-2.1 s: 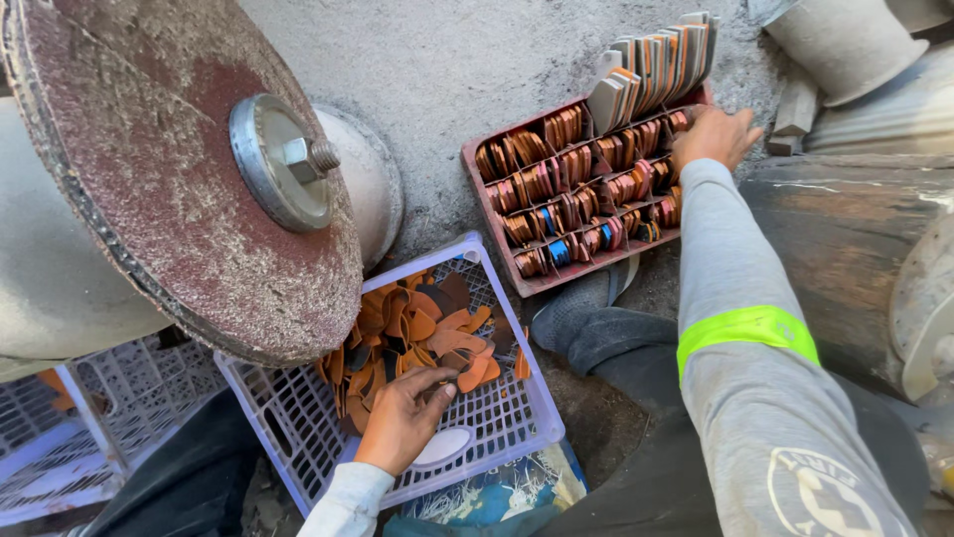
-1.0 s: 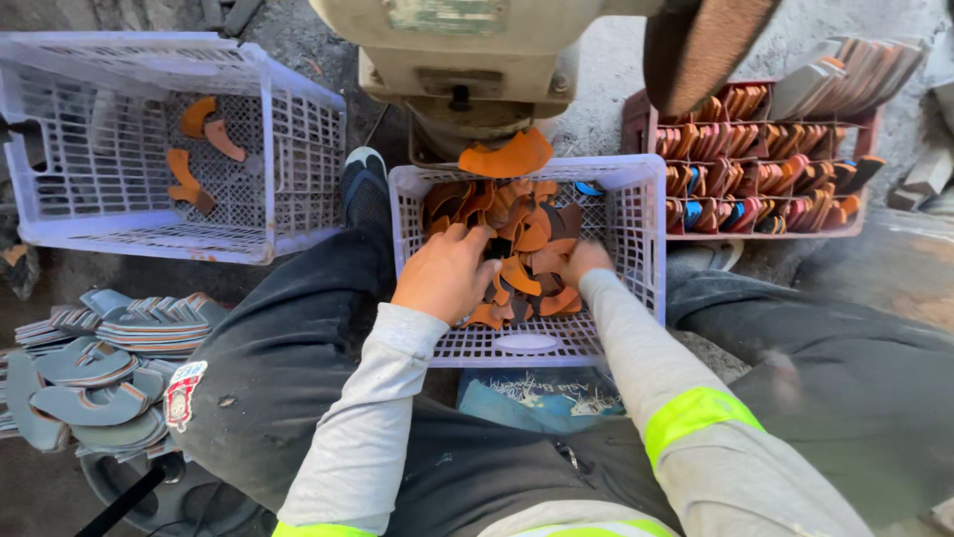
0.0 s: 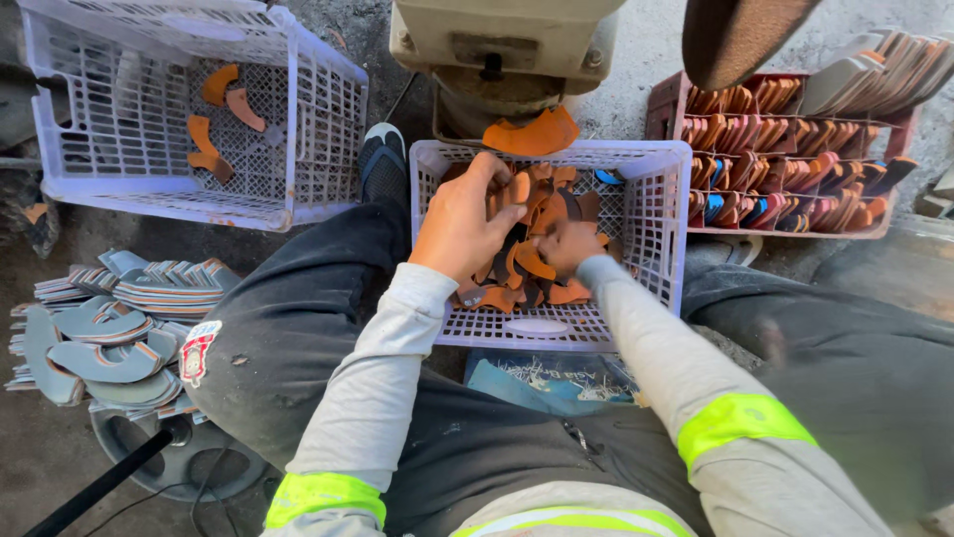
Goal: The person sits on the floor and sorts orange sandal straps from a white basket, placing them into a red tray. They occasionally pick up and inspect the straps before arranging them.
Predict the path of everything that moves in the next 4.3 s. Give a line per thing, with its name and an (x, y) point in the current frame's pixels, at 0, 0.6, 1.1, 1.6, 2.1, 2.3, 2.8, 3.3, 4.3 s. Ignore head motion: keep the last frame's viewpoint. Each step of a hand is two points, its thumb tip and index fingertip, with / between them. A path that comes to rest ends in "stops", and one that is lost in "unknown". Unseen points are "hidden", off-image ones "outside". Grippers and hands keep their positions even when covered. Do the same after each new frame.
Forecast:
small bunch of orange sandal straps: (516, 189) (514, 204) (585, 224) (584, 192) (564, 219) (565, 222) (558, 207) (557, 201) (498, 193)
left hand: (524, 210)/(504, 177) (516, 221)/(501, 195) (590, 262)/(584, 192) (566, 199)/(581, 183) (545, 169)/(553, 166) (552, 172)/(557, 160) (548, 177)/(568, 155) (536, 161)/(557, 136) (516, 152)/(521, 130)
right hand: (528, 238)/(548, 228) (528, 262)/(542, 258) (600, 214)/(596, 209) (574, 236)/(595, 231) (586, 244)/(585, 208) (566, 260)/(574, 219) (581, 250)/(587, 220) (563, 262)/(585, 214) (551, 209)/(546, 195)

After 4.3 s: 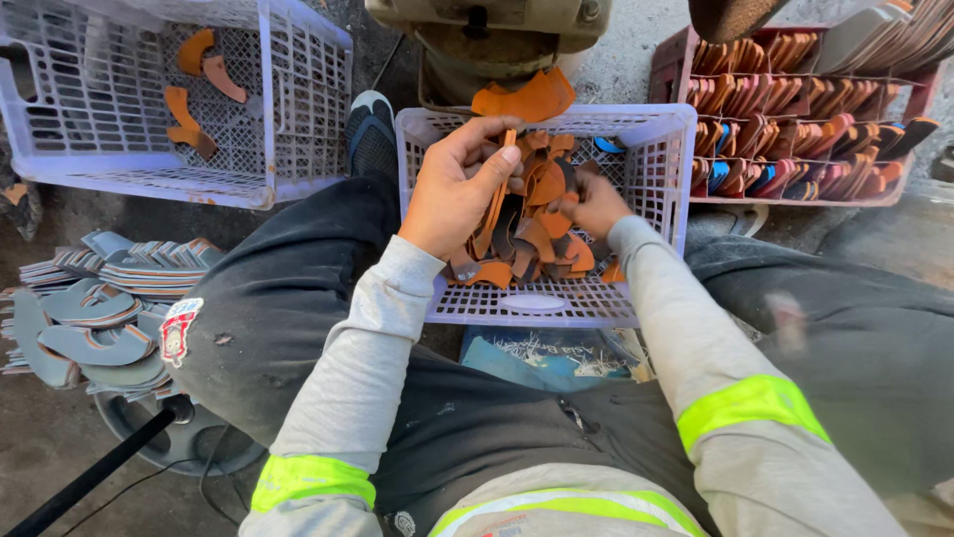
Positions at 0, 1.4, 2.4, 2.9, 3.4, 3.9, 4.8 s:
small bunch of orange sandal straps: (496, 194) (440, 176) (457, 200) (528, 254) (556, 249) (615, 205) (598, 188)
orange strap with dark backing: hidden hidden (567, 234) (574, 242) (524, 257) (533, 232) hidden
left hand: (514, 152)/(520, 127) (413, 86)/(440, 84) (477, 158)/(481, 154) (557, 202)/(575, 212) (561, 196)/(568, 199) (536, 206)/(550, 191) (529, 184)/(532, 159)
right hand: (554, 199)/(549, 183) (601, 276)/(601, 272) (576, 226)/(571, 218) (594, 229)/(590, 209) (603, 246)/(601, 192) (623, 233)/(652, 223) (594, 205)/(601, 200)

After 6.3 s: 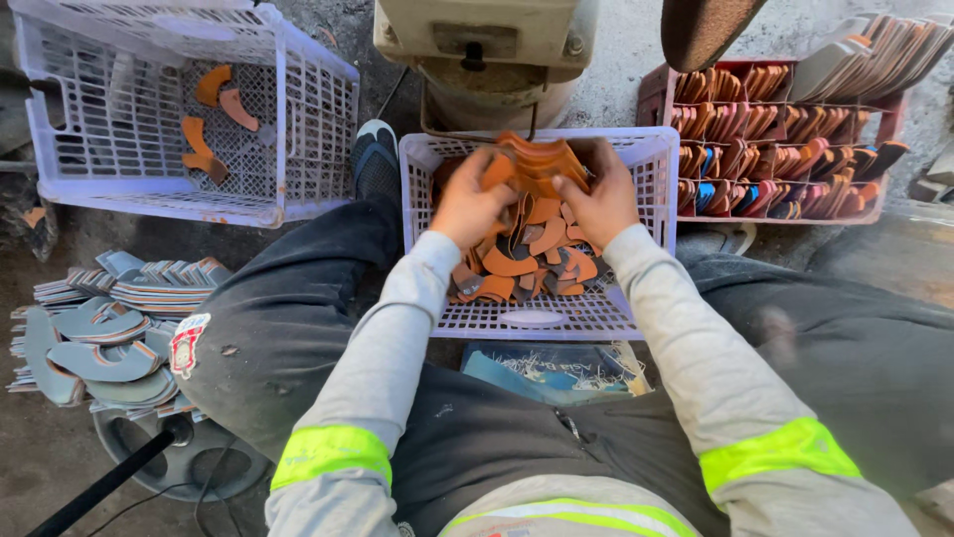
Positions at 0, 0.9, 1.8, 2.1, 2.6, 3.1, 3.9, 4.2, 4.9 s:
stack of curved orange sandal straps: (537, 161) (461, 181) (476, 175) (504, 208) (540, 201) (545, 224) (519, 199) (461, 174) (462, 190)
left hand: (511, 190)/(506, 148) (472, 190)/(477, 164) (484, 178)/(494, 168) (495, 171)/(515, 164) (533, 185)/(536, 168) (533, 182)/(549, 169) (531, 183)/(535, 145) (468, 147)/(471, 114) (470, 162)/(474, 135)
right hand: (560, 181)/(571, 150) (561, 264)/(567, 250) (573, 184)/(565, 166) (580, 188)/(581, 171) (605, 221)/(617, 206) (578, 241)/(584, 207) (545, 235)/(539, 210) (496, 277)/(490, 247) (569, 244)/(576, 227)

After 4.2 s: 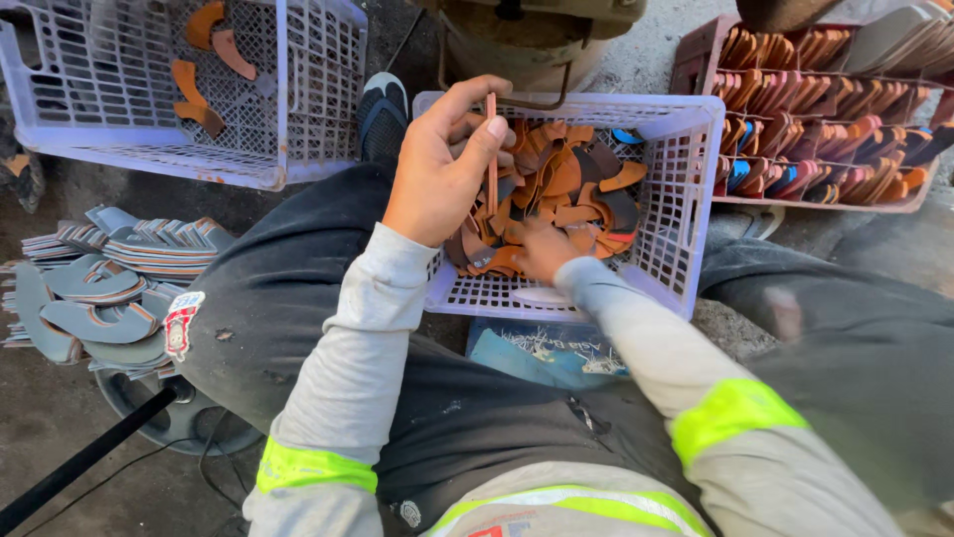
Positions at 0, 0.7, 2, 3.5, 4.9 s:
stack of curved orange sandal straps: (492, 154) (492, 170) (577, 198) (496, 142) (463, 140)
curved orange sandal strap: hidden (591, 218) (679, 172) hidden hidden
left hand: (503, 125)/(508, 87) (504, 142)/(508, 110) (561, 167)/(581, 132) (462, 99)/(475, 81) (433, 91)/(450, 68)
right hand: (511, 254)/(506, 223) (587, 222)/(596, 204) (653, 213)/(709, 145) (639, 174)/(625, 173) (563, 171)/(576, 157)

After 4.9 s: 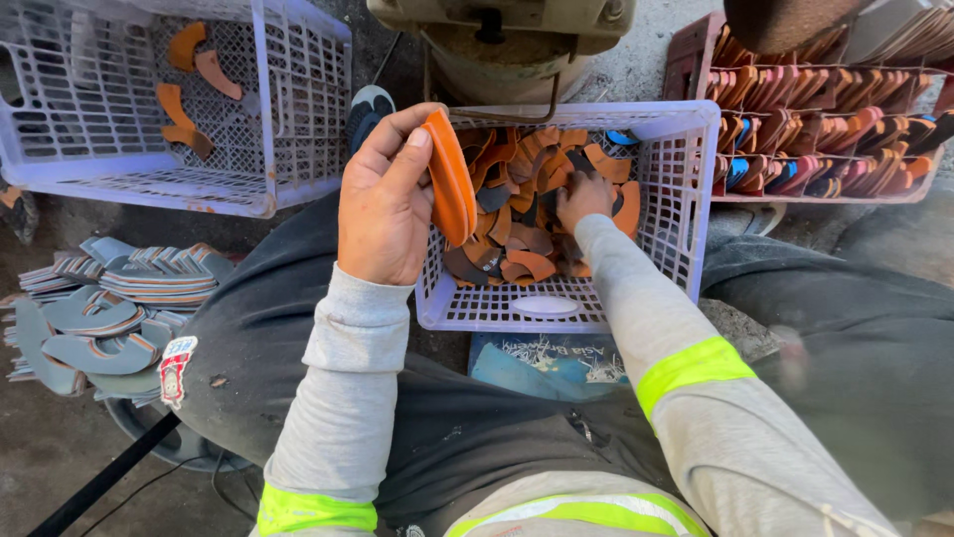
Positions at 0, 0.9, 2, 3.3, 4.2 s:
stack of curved orange sandal straps: (450, 179) (443, 176) (532, 221) (514, 199) (526, 231)
wide orange sandal strap: hidden hidden (597, 210) (626, 186) (583, 213)
thin orange sandal strap: hidden hidden (584, 257) (565, 200) (575, 220)
left hand: (417, 134)/(433, 109) (414, 133)/(430, 109) (570, 228)/(564, 218) (561, 187)/(554, 186) (566, 175)/(551, 162)
right hand: (558, 182)/(570, 167) (537, 165)/(545, 159) (631, 231)/(626, 206) (630, 214)/(639, 188) (601, 260)/(587, 206)

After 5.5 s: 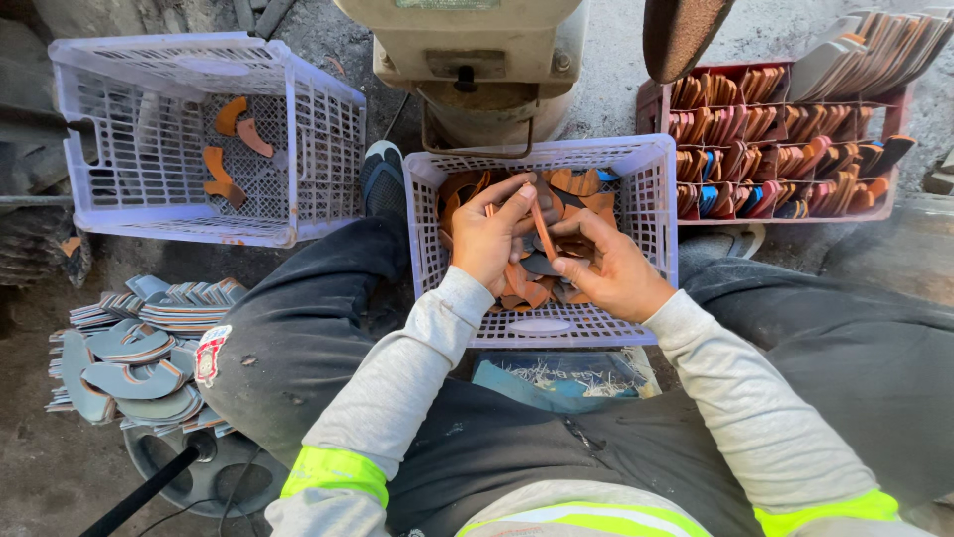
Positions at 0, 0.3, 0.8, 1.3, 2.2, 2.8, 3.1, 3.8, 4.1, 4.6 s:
stack of curved orange sandal straps: (507, 257) (510, 260) (531, 242) (539, 242) (493, 229) (503, 266) (467, 249) (391, 243) (373, 242) (447, 222)
wide orange sandal strap: (543, 231) (549, 229) (552, 220) (546, 239) (581, 208) (575, 207) (612, 191) hidden hidden hidden
thin orange sandal strap: hidden hidden hidden hidden hidden (560, 211) (524, 188) (431, 172) (411, 168) (440, 200)
left hand: (526, 189)/(530, 176) (533, 191)/(539, 181) (516, 181)/(533, 182) (536, 188)/(567, 185) (498, 154)/(521, 167) (532, 185)/(541, 181) (491, 160)/(503, 146) (382, 141)/(406, 118) (372, 139)/(391, 111) (429, 170)/(444, 156)
right hand: (555, 265)/(550, 240) (559, 264)/(559, 239) (557, 264)/(559, 237) (550, 278)/(557, 244) (613, 220)/(598, 213) (578, 237)/(588, 221) (629, 194)/(628, 190) (479, 260)/(489, 250) (468, 249)/(478, 239) (577, 259)/(571, 231)

